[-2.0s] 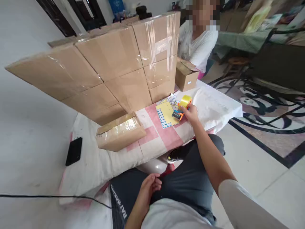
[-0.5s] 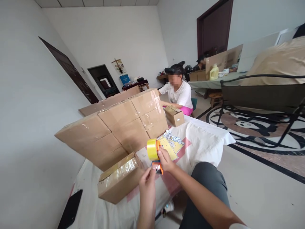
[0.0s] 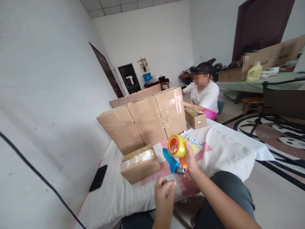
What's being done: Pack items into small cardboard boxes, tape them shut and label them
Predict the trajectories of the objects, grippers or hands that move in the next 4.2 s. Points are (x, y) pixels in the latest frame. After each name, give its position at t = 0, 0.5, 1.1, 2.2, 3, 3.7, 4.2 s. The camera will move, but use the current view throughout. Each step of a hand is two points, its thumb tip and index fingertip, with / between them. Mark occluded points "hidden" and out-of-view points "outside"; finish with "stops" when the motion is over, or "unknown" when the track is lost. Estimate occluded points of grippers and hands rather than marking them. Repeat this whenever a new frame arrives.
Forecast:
strip of clear tape: (173, 178) (145, 183) (107, 188) (110, 178) (129, 163) hidden hidden
left hand: (175, 184)/(178, 191) (101, 203)/(102, 200) (110, 188)/(113, 180) (102, 197)/(100, 191) (129, 182)/(130, 175) (130, 169)/(128, 161) (189, 169)/(176, 155)

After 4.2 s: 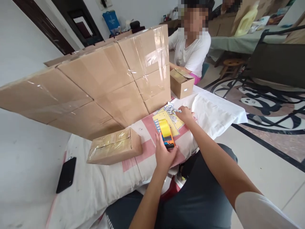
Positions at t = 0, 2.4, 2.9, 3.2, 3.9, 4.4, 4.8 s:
orange and blue tape dispenser with yellow roll: (166, 134) (199, 115) stops
yellow sheet of blue-edged labels: (163, 123) (163, 123) (150, 127) (152, 125) (147, 132) (156, 129) (151, 137)
left hand: (175, 147)/(160, 134) (175, 145)/(168, 135) (174, 145)/(168, 137) (173, 145)/(171, 138) (171, 149)/(163, 142) (171, 150)/(164, 143) (165, 158)/(154, 150)
right hand: (175, 113)/(177, 111) (165, 123)/(165, 119) (159, 131)/(159, 132) (159, 137)/(157, 132) (149, 138)/(146, 130) (164, 118)/(162, 121) (165, 131)/(161, 121)

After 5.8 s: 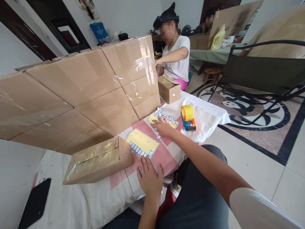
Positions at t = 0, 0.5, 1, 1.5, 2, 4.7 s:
left hand: (157, 165)/(147, 157) (157, 164)/(147, 156) (156, 165)/(147, 157) (156, 165)/(147, 156) (156, 165)/(147, 156) (147, 157)/(138, 148)
right hand: (158, 129)/(150, 125) (159, 128)/(155, 131) (165, 116)/(161, 112) (165, 117)/(165, 112) (169, 112)/(166, 109) unknown

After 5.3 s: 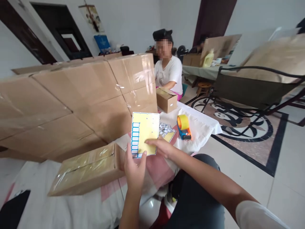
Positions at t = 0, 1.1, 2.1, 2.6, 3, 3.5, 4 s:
yellow sheet of blue-edged labels: (145, 134) (146, 134) (142, 137) (145, 143) stops
small white label: (135, 156) (140, 160) (138, 158) (133, 161) (135, 157) (135, 156) (133, 159)
left hand: (144, 151)/(128, 142) (143, 159)/(142, 154) (136, 159)/(139, 159) (136, 161)/(136, 165) (130, 162)/(131, 161) (135, 161)/(136, 162) (133, 162)/(133, 162)
right hand: (145, 143)/(143, 136) (141, 154)/(140, 151) (147, 149)/(146, 143) (140, 164)/(136, 160) (137, 157)/(135, 159) (137, 158)/(137, 158) (135, 157)/(133, 156)

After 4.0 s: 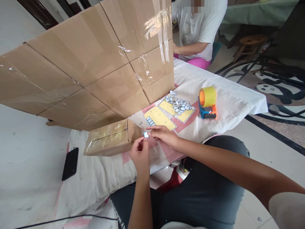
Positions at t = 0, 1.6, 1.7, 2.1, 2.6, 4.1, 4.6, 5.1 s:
small taped cardboard box: (113, 138) (112, 137) (112, 137) (111, 137) (111, 139) (179, 84) (222, 55) (192, 67)
small white label: (146, 135) (139, 133) (139, 133) (138, 133) (137, 134) hidden hidden (190, 71)
left hand: (146, 138)/(146, 138) (138, 136)/(121, 136) (138, 136)/(121, 135) (137, 137)/(123, 136) (138, 136)/(123, 135) unknown
right hand: (147, 134)/(146, 133) (137, 135)/(139, 133) (137, 135)/(139, 133) (139, 135)/(134, 133) (137, 136)/(134, 138) (210, 105)/(234, 74) (226, 62)/(255, 47) (168, 80)/(173, 78)

